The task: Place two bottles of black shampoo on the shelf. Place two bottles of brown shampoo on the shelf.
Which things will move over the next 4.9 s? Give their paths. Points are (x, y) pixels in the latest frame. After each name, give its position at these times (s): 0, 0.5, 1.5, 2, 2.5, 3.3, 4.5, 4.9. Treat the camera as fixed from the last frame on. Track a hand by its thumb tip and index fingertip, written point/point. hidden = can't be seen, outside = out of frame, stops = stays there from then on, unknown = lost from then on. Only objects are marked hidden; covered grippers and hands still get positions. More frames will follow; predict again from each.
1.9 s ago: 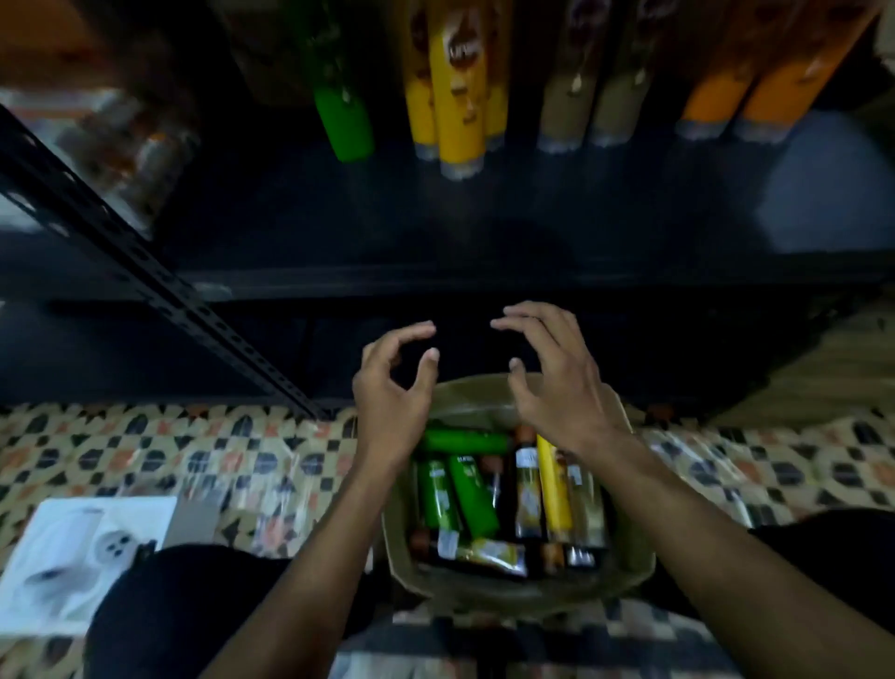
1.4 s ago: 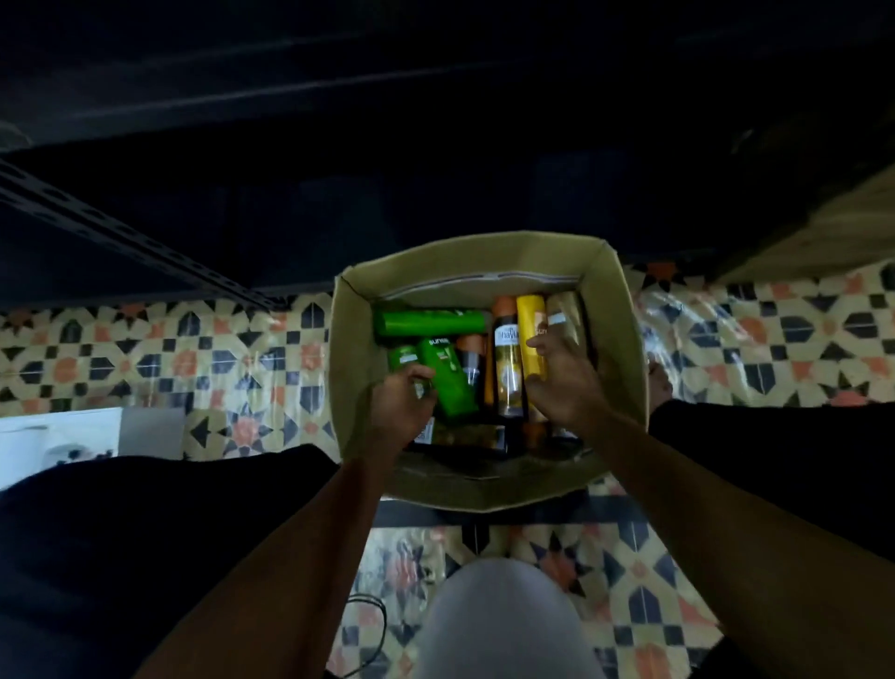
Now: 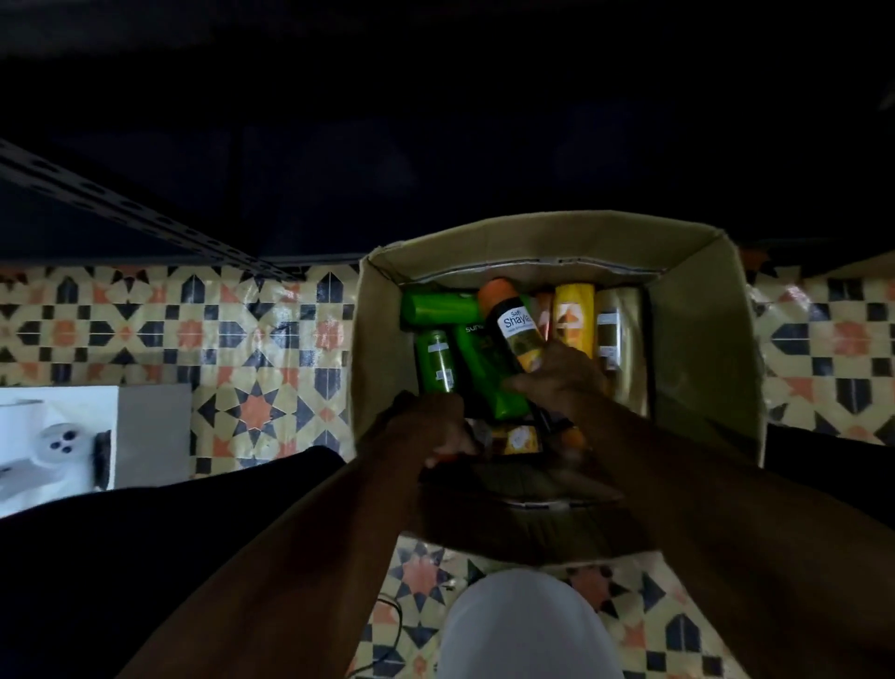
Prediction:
black shampoo bottle with orange cap: (496, 440) (487, 430) hidden hidden outside outside outside outside
black shampoo bottle with orange cap: (520, 340) (625, 336) outside outside outside outside outside outside
left hand: (486, 454)/(456, 433) (489, 443)/(463, 362) unknown
right hand: (499, 383)/(544, 356) (609, 349)/(621, 324) unknown

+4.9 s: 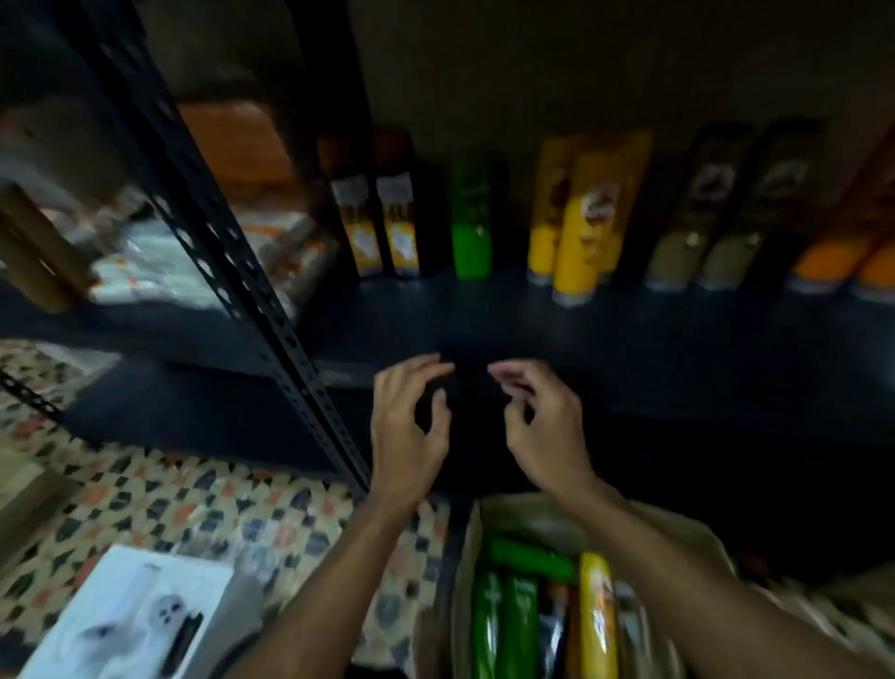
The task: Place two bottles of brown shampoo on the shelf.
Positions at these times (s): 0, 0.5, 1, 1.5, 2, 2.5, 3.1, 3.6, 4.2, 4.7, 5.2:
brown Sunsilk bottle: hidden (637, 635) (637, 635) (632, 635) (610, 625) (600, 574) (661, 327) (643, 285) (664, 264) (673, 259) (675, 257)
brown Sunsilk bottle: hidden (658, 643) (658, 643) (658, 657) (642, 677) (654, 599) (778, 357) (766, 300) (780, 257) (772, 232) (772, 225)
left hand: (438, 388)/(448, 365) (545, 567)/(556, 541) (544, 577)/(548, 555) (636, 629)/(619, 632) (641, 630)/(605, 616) (616, 549)/(611, 536) (682, 324)/(654, 265) (665, 306)/(626, 250) (676, 342)/(648, 299) (689, 333)/(660, 302) (699, 330)/(656, 293)
right hand: (522, 400)/(494, 369) (669, 585)/(654, 546) (648, 641)/(663, 610) (655, 652)/(678, 626) (619, 659)/(638, 660) (647, 587)/(643, 569) (780, 375)/(804, 318) (733, 315)/(797, 256) (751, 289)/(789, 261) (746, 269)/(768, 247) (746, 267)/(768, 242)

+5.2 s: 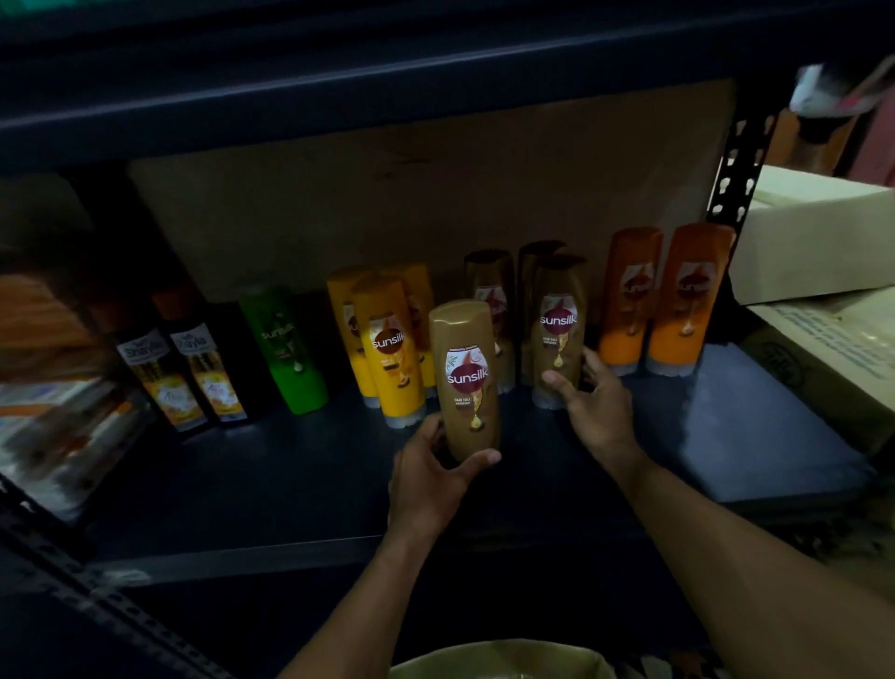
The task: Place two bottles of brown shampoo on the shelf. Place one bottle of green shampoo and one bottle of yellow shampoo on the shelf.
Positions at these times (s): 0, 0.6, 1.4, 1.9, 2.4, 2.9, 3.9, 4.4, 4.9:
brown Sunsilk bottle: (466, 382) (489, 369) (505, 343) (505, 342) (507, 340) (507, 341) hidden hidden hidden
left hand: (502, 452)/(465, 415) (518, 433)/(483, 403) (526, 404)/(487, 383) (519, 407)/(488, 385) (518, 409)/(488, 388) (514, 426)/(474, 385) outside unknown
right hand: (545, 374)/(562, 346) (567, 437)/(578, 416) (577, 440)/(581, 418) (577, 439)/(581, 417) (576, 439)/(581, 417) (577, 440)/(580, 419) outside unknown

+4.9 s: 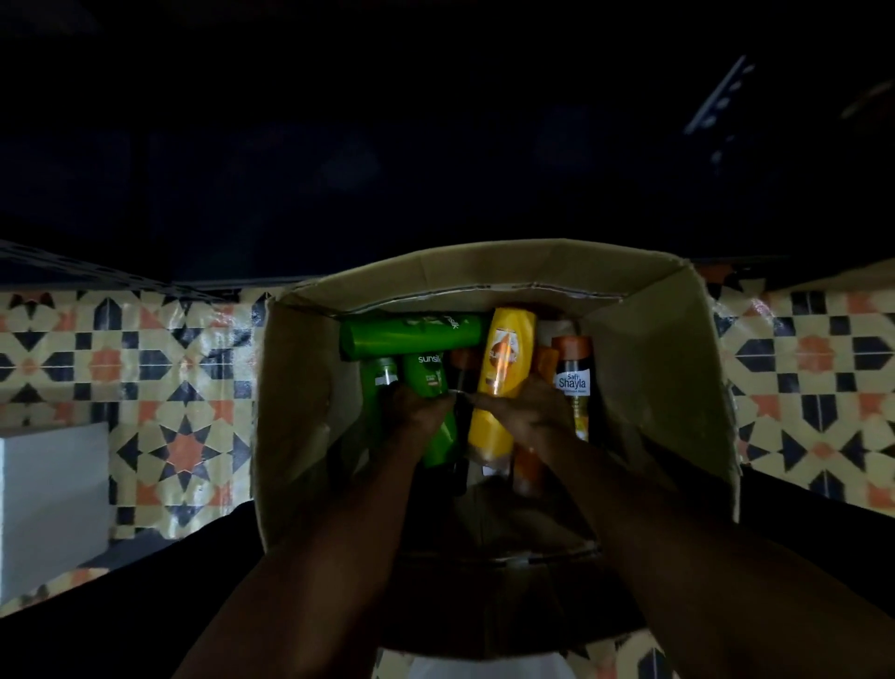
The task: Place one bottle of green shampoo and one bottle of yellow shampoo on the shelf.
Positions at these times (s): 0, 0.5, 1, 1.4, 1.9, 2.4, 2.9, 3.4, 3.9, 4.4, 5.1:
green Sunsilk bottle: (432, 406) (427, 474) hidden hidden hidden hidden hidden hidden hidden hidden hidden
yellow Sunsilk bottle: (501, 389) (644, 548) hidden hidden hidden hidden hidden hidden hidden hidden hidden
left hand: (458, 396)/(422, 394) (468, 481)/(439, 455) (507, 639)/(416, 329) unknown
right hand: (468, 389)/(504, 388) (536, 443)/(550, 420) unknown

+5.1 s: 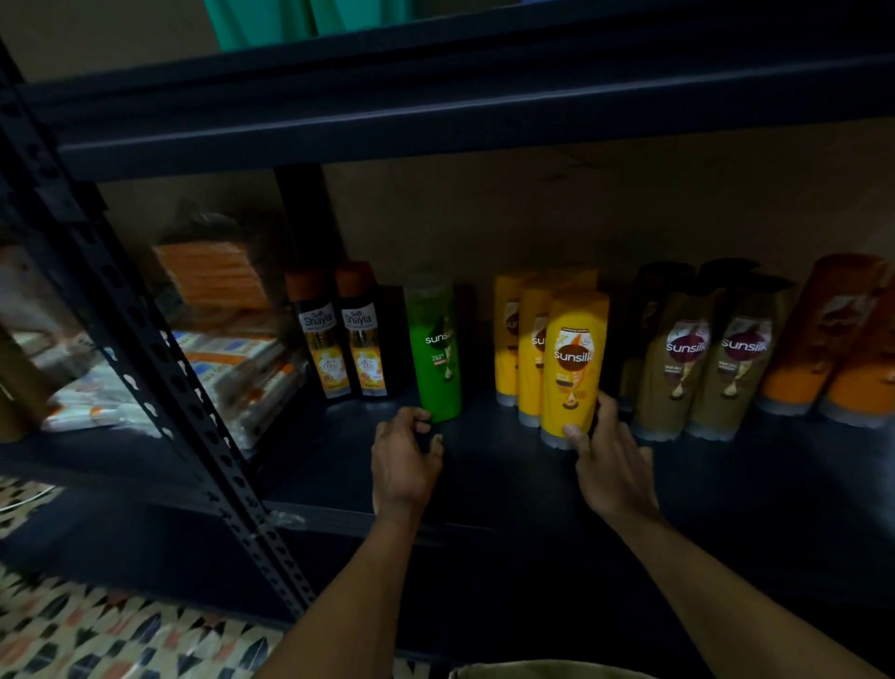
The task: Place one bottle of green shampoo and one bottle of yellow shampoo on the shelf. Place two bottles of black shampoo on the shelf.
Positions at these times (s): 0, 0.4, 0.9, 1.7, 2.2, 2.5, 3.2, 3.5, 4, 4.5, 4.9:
black shampoo bottle with orange cap: hidden hidden hidden outside outside outside outside outside outside (634, 543) (585, 444)
black shampoo bottle with orange cap: hidden hidden hidden outside outside outside outside outside outside (839, 521) (737, 450)
left hand: (436, 436)/(426, 415) (435, 443)/(425, 419) (450, 528)/(452, 496) outside outside outside outside outside outside (679, 555)/(597, 468) (621, 452)/(570, 385)
right hand: (571, 419)/(589, 390) (575, 427)/(601, 393) (633, 559)/(627, 490) outside outside outside outside outside outside (754, 530)/(774, 459) (684, 466)/(713, 408)

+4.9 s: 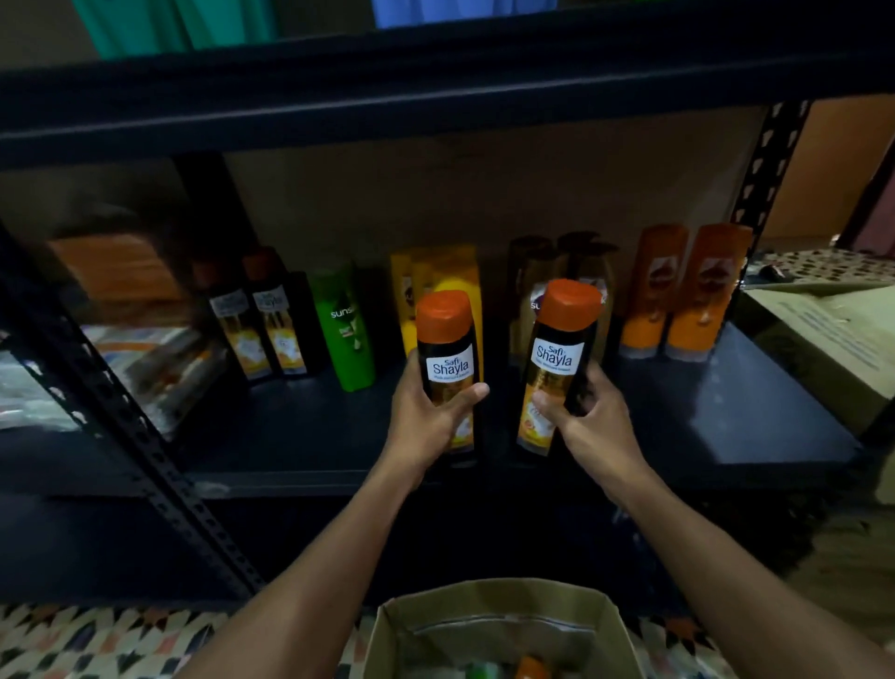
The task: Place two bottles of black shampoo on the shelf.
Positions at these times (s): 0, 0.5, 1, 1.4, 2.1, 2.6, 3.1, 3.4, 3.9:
black shampoo bottle with orange cap: (449, 378) (434, 372) (280, 371) (219, 351) (216, 336) (220, 336) stops
black shampoo bottle with orange cap: (554, 368) (516, 370) (361, 371) (308, 364) (282, 347) (269, 335) stops
left hand: (485, 386)/(447, 337) (456, 419)/(432, 383) (307, 415)/(288, 387) (247, 390)/(220, 370) (242, 369)/(217, 360) (242, 373)/(219, 362) (245, 375)/(220, 361) (244, 376)/(217, 360) (240, 405)/(196, 379)
right hand: (529, 390)/(556, 346) (496, 419)/(523, 381) (355, 420)/(382, 377) (308, 412)/(331, 379) (278, 393)/(304, 369) (266, 379)/(295, 353) (271, 376)/(300, 351) (272, 379)/(300, 352) (268, 415)/(303, 365)

